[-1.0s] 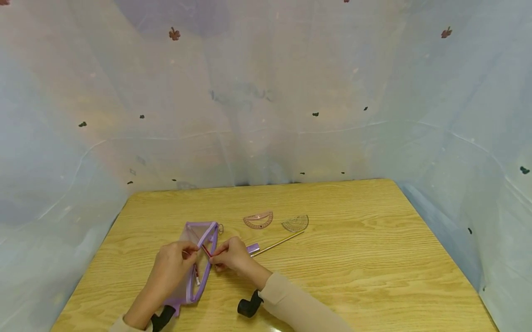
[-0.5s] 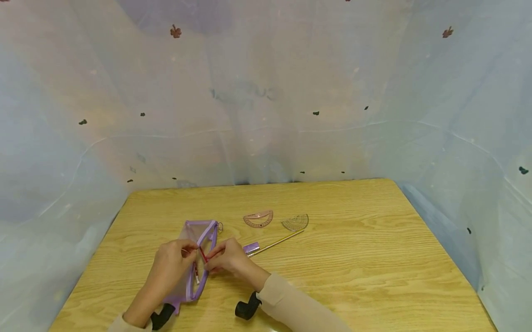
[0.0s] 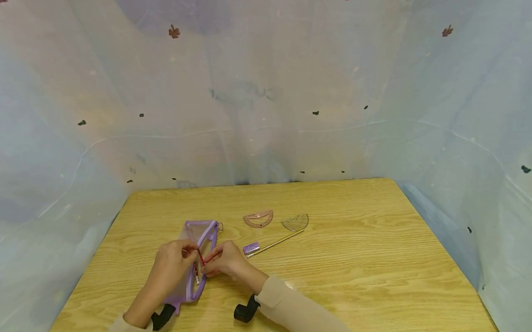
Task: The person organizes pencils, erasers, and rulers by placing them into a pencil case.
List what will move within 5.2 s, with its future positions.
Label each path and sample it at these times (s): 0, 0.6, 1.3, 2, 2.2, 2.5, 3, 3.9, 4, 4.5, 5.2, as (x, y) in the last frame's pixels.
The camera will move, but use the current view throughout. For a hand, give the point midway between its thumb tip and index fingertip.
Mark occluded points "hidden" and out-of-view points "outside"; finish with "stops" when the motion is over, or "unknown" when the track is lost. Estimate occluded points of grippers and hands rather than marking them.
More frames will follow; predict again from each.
right hand: (198, 268) (197, 272) (196, 275) (195, 273) (197, 269) (199, 265) (205, 257) (227, 239) (230, 237) (244, 231) (259, 227)

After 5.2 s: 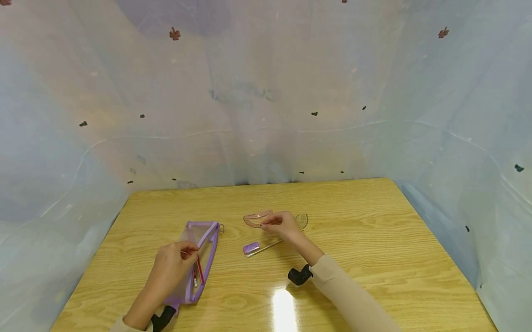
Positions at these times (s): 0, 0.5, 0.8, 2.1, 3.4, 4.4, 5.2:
clear gray protractor: (300, 220) (300, 220) (300, 220) (300, 220) (290, 219) (289, 220) (297, 221)
right hand: (259, 226) (274, 226) (281, 226) (289, 234) (288, 238) (289, 236) (281, 237)

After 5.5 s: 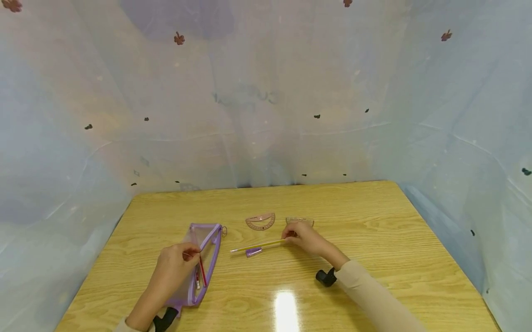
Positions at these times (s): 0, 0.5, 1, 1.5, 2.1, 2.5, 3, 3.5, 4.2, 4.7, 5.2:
yellow pencil: (262, 244) (257, 244) (248, 243) (238, 247) (227, 247) (223, 248) (219, 248) (217, 250) (214, 257) (215, 253) (218, 246)
right hand: (280, 241) (276, 241) (269, 241) (258, 246) (246, 250) (240, 253) (233, 254) (229, 256) (224, 263) (224, 262) (226, 257)

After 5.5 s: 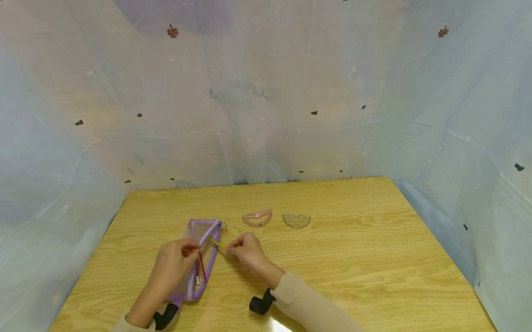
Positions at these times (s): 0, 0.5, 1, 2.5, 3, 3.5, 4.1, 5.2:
yellow pencil: (215, 243) (213, 243) (211, 247) (199, 256) hidden hidden hidden hidden
right hand: (223, 252) (218, 253) (212, 255) (194, 264) (190, 267) (193, 266) (197, 260) (214, 249)

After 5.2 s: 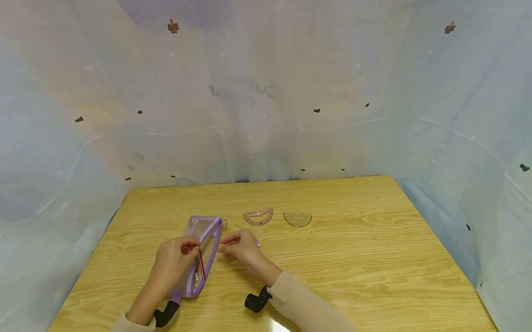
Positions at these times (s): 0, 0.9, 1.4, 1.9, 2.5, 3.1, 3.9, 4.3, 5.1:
purple eraser: (258, 243) (258, 243) (254, 245) (250, 246) (251, 247) (251, 246) (247, 246) (243, 244) (231, 245)
right hand: (215, 248) (233, 241) (240, 243) (244, 246) (247, 249) (247, 249) (242, 248) (238, 247) (226, 248)

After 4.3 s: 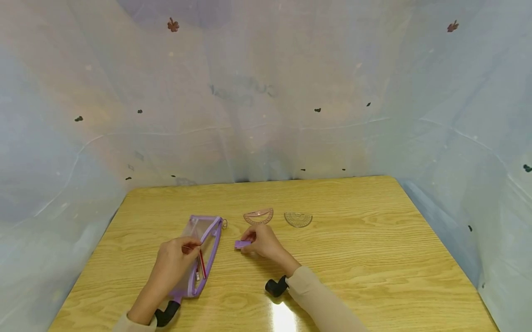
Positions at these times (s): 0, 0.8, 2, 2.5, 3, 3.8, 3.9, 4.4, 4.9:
purple eraser: (243, 243) (231, 244) (218, 245) (214, 245) (212, 243) stops
right hand: (238, 247) (226, 248) (213, 248) (209, 248) stops

